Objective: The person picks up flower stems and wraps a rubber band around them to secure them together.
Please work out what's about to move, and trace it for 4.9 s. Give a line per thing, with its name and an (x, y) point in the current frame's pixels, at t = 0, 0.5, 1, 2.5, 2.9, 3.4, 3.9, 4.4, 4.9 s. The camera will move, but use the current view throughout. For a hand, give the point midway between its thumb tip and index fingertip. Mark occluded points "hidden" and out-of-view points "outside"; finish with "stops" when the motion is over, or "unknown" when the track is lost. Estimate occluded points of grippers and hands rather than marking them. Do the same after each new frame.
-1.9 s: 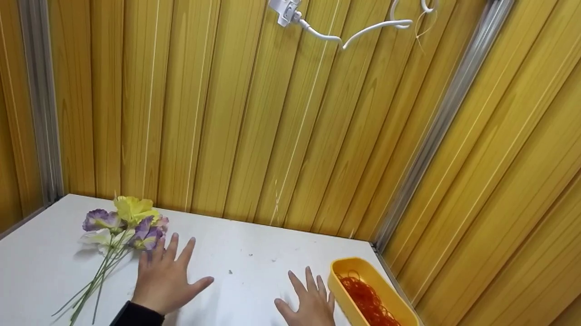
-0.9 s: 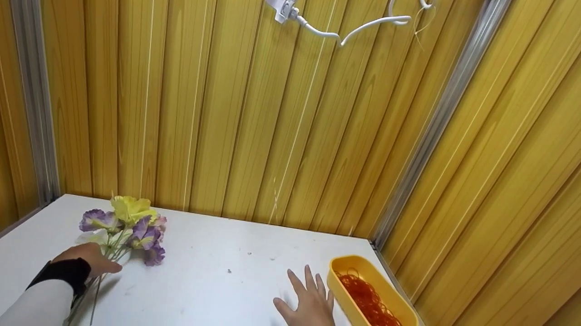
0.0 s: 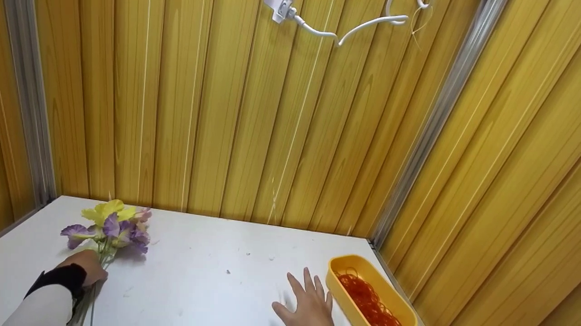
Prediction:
bunch of artificial flowers: (105, 246) (142, 229) (198, 227) (220, 240) (218, 241) (217, 240) (211, 238) stops
left hand: (108, 279) (150, 260) (216, 254) (248, 269) (246, 266) (244, 266) (237, 261) stops

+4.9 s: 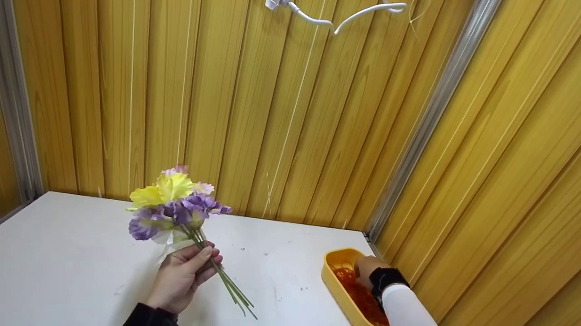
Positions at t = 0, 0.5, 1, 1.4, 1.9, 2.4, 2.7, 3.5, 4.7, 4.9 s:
bunch of artificial flowers: (190, 230) (190, 230) (190, 230) (192, 230) (192, 229) (194, 228) (197, 230) (212, 236) (179, 232) (195, 230)
red rubber band: hidden hidden hidden hidden (297, 271) (270, 304) (266, 308) (250, 281) (229, 275) (242, 269)
left hand: (219, 251) (220, 251) (219, 252) (220, 252) (221, 251) (223, 252) (225, 253) (238, 264) (218, 246) (226, 254)
right hand: (363, 283) (359, 282) (357, 279) (356, 266) (309, 271) (282, 299) (278, 303) (257, 267) (242, 291) (264, 269)

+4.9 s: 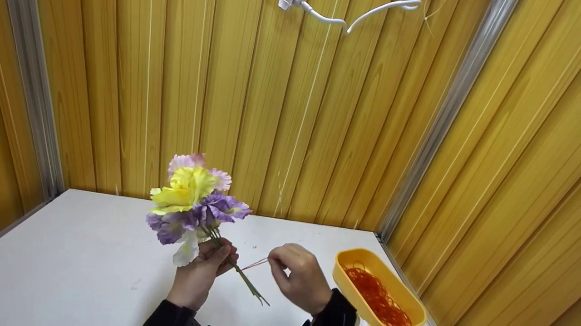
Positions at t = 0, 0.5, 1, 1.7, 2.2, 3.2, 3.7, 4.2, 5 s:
bunch of artificial flowers: (208, 227) (203, 227) (181, 227) (199, 227) (190, 222) (202, 228) (173, 235) (175, 233) (206, 222)
red rubber band: (253, 264) (248, 265) (236, 269) (242, 264) (238, 263) (249, 271) (245, 266) (240, 268) (254, 287)
left hand: (237, 250) (233, 244) (220, 236) (228, 242) (226, 239) (233, 243) (217, 240) (212, 238) (236, 250)
right hand: (274, 264) (264, 272) (250, 293) (255, 281) (261, 288) (260, 288) (260, 288) (251, 293) (275, 297)

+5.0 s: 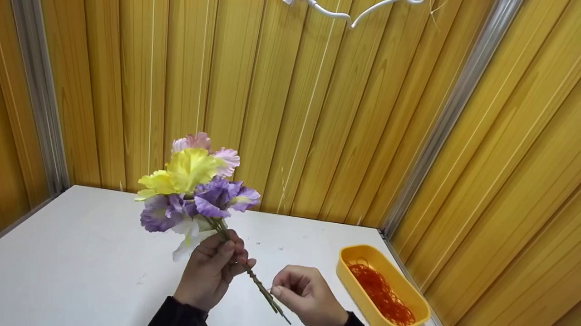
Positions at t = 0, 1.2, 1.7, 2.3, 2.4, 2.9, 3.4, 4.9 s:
bunch of artificial flowers: (212, 217) (208, 221) (227, 226) (211, 217) (205, 215) (211, 215) (219, 211) (218, 217)
red rubber band: (259, 283) (257, 281) (260, 287) (253, 274) (251, 271) (250, 273) (255, 272) (249, 271)
left hand: (241, 246) (237, 242) (248, 248) (241, 236) (237, 233) (240, 234) (255, 243) (249, 247)
right hand: (280, 293) (277, 299) (270, 288) (273, 278) (274, 277) (266, 290) (266, 284) (271, 284)

